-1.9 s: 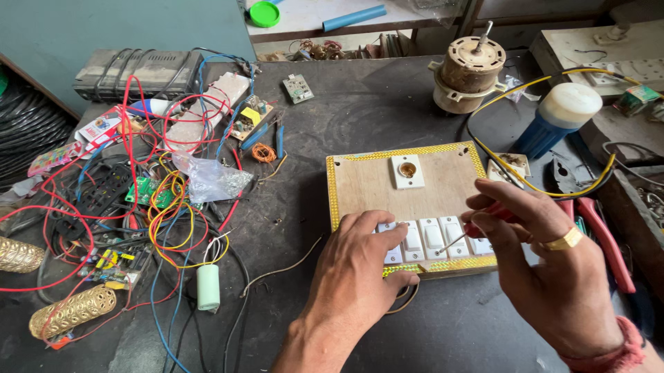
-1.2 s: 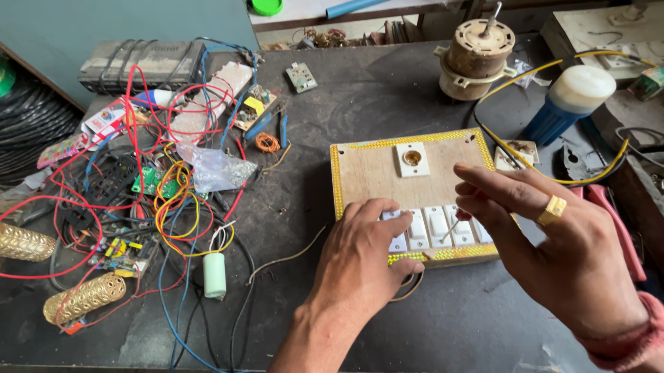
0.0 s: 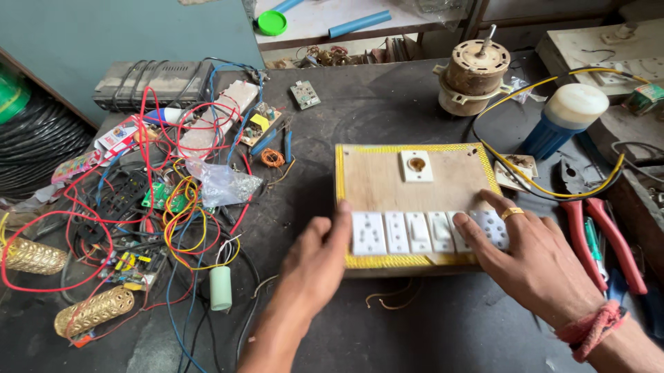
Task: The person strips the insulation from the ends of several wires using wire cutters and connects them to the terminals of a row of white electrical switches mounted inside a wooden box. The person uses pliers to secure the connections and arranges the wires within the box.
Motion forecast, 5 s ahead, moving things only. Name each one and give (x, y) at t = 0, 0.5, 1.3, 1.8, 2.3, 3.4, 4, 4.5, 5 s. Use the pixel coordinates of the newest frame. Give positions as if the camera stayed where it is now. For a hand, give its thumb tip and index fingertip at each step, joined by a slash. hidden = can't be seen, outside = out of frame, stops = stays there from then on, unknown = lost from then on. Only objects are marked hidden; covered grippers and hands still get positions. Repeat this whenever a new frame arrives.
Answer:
wooden switch box: (420, 207) (428, 199) (411, 231) stops
short cream wire: (265, 282) (265, 282) (265, 282) (265, 282) (265, 282) (306, 273) (414, 246) (417, 265) (407, 272)
left hand: (341, 211)/(341, 239) (541, 318)/(496, 222) (419, 254)/(400, 243) (327, 208)/(324, 198) (352, 254)/(333, 198) (289, 287)/(285, 279) (391, 258)/(395, 248) (397, 269)/(392, 261) (375, 276)/(377, 267)
right hand: (462, 223)/(486, 193) (540, 179)/(443, 219) (482, 217)/(486, 203) (474, 235)/(474, 216) (460, 268)/(448, 254) (445, 258)/(442, 248) (456, 253)/(437, 233) (442, 274)/(434, 268) (434, 273)/(434, 266)

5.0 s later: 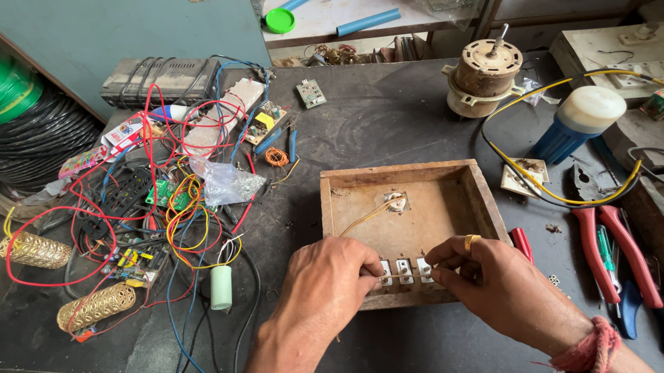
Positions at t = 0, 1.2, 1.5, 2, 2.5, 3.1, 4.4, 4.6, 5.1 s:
short cream wire: (405, 275) (398, 259) (403, 253) (374, 252) (373, 250) (377, 244) stops
pale green capacitor: (221, 287) (221, 287) (221, 287) (221, 287) (221, 277) (238, 252) (204, 217) (162, 196) (165, 226)
coiled yellow wire: (190, 216) (190, 216) (190, 216) (190, 216) (189, 197) (188, 195) (190, 198) (179, 192) (172, 198)
left hand: (373, 278)/(375, 269) (377, 265)/(376, 256) (383, 258)/(378, 255) (223, 245)/(213, 237) (214, 238)/(200, 220) (218, 225)/(219, 223) (167, 220)/(158, 209) (130, 184)/(124, 173) (119, 203)/(111, 204)
right hand: (434, 276)/(435, 269) (430, 275)/(426, 263) (435, 260)/(442, 258) (440, 266)/(434, 257) (439, 266)/(436, 259) (435, 263)/(442, 262) (438, 260)/(438, 258) (439, 260)/(439, 258) (437, 262)/(443, 262)

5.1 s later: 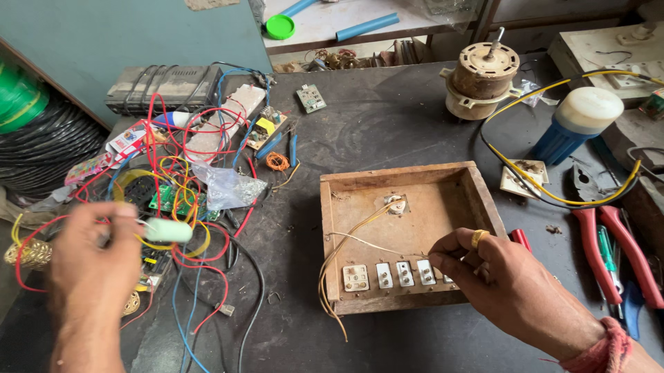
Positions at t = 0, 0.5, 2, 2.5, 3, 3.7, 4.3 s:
short cream wire: (376, 247) (375, 262) (420, 273) (420, 277) (410, 276) (412, 276) (388, 227)
pale green capacitor: (168, 230) (175, 251) (172, 280) stops
blue-handled wire cutters: (634, 307) (634, 307) (634, 307) (634, 307) (634, 307) (531, 264) (452, 231)
coiled yellow wire: (174, 202) (178, 215) (187, 215) stops
left hand: (124, 207)/(116, 208) (150, 234)/(147, 242) (403, 280)/(398, 274) (409, 281)/(404, 275) (399, 283)/(393, 277) (403, 279)/(405, 273) (383, 236)/(374, 237)
right hand: (436, 263)/(443, 264) (440, 275)/(439, 270) (447, 280)/(444, 285) (452, 285)/(446, 278) (543, 247)/(537, 242) (538, 244)/(528, 242) (446, 245)/(448, 214)

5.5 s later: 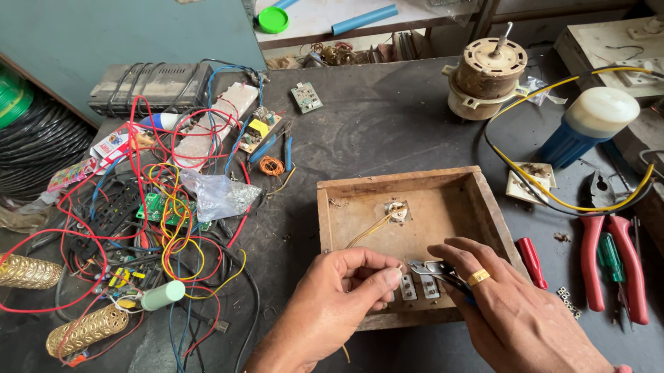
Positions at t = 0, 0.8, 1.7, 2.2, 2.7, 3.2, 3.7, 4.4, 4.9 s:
short cream wire: (398, 269) (377, 329) (384, 327) (395, 332) (400, 336) (400, 337) (410, 341) (403, 273) (409, 257)
blue-handled wire cutters: (444, 275) (450, 291) (439, 298) (438, 297) (436, 297) (434, 296) (434, 289) stops
left hand: (397, 278)/(402, 274) (403, 285)/(403, 268) (405, 293)/(410, 267) (404, 298)/(409, 273) (405, 297)/(408, 274) (405, 298)/(408, 273) (408, 289)/(406, 293) (403, 279)/(410, 289) (417, 275)/(404, 278)
right hand: (463, 305)/(443, 248) (462, 317)/(449, 275) (446, 310)/(436, 279) (434, 310)/(447, 290) (433, 310)/(445, 294) (435, 308)/(448, 294) (431, 299)/(448, 290) (430, 298)/(447, 288) (433, 281)/(452, 283)

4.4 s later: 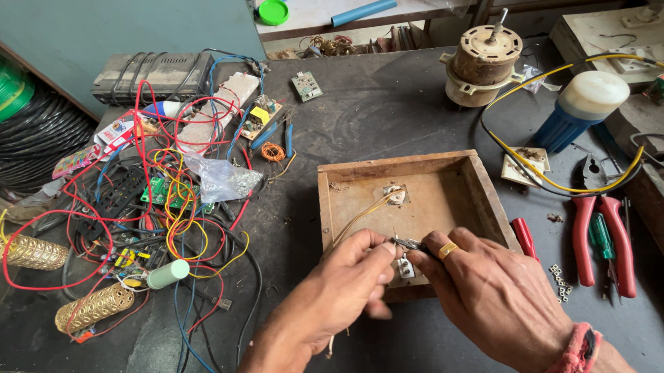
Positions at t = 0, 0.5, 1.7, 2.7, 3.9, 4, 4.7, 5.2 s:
short cream wire: (394, 243) (399, 226) (400, 277) (402, 258) (383, 250) (384, 257) (374, 273) (384, 306)
blue-handled wire cutters: (420, 248) (426, 238) (446, 284) (460, 241) (464, 239) (443, 256) (427, 274) (481, 287)
left hand: (394, 249)/(401, 259) (407, 241)/(394, 245) (395, 281)/(391, 285) (389, 267)/(385, 258) (370, 259)/(370, 266) (369, 265)/(370, 270) (361, 279)/(365, 281) (372, 308)/(375, 314)
right hand: (419, 264)/(435, 255) (422, 247)/(440, 251) (439, 298)/(404, 266) (427, 256)/(428, 256) (442, 260)/(467, 240) (436, 280)/(459, 255) (419, 291)/(429, 266) (449, 302)/(460, 285)

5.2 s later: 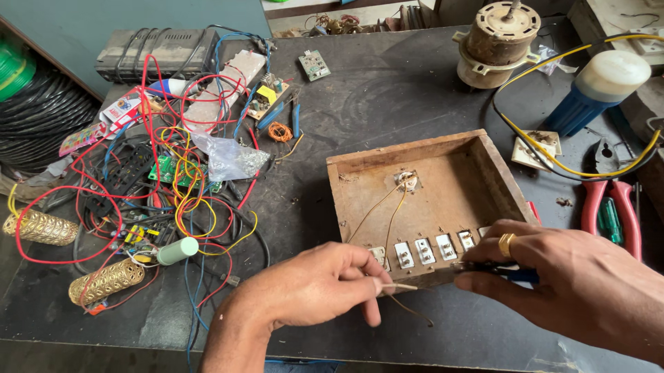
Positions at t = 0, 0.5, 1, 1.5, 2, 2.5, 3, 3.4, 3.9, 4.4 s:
short cream wire: (392, 286) (393, 215) (387, 217) (396, 228) (385, 255) (401, 218) (405, 221) (390, 238) (398, 240) (403, 228)
blue-handled wire cutters: (493, 269) (446, 237) (440, 240) (437, 248) (439, 256) (436, 228) (437, 226) (439, 248) (437, 243) (435, 229)
left hand: (380, 288)/(383, 294) (384, 225)/(386, 231) (382, 229)/(378, 235) (388, 237)/(390, 243) (380, 260)/(383, 263) (396, 232)/(403, 234) (396, 232)/(407, 231) (384, 245)/(386, 253) (390, 247)/(393, 254) (397, 240)/(402, 243)
right hand: (459, 283)/(470, 267) (447, 258)/(449, 235) (431, 258)/(437, 235) (426, 263)/(426, 238) (429, 275)/(427, 256) (439, 253)/(431, 222) (434, 245)/(428, 223) (432, 268)/(428, 229) (435, 264)/(428, 228) (430, 245)/(435, 233)

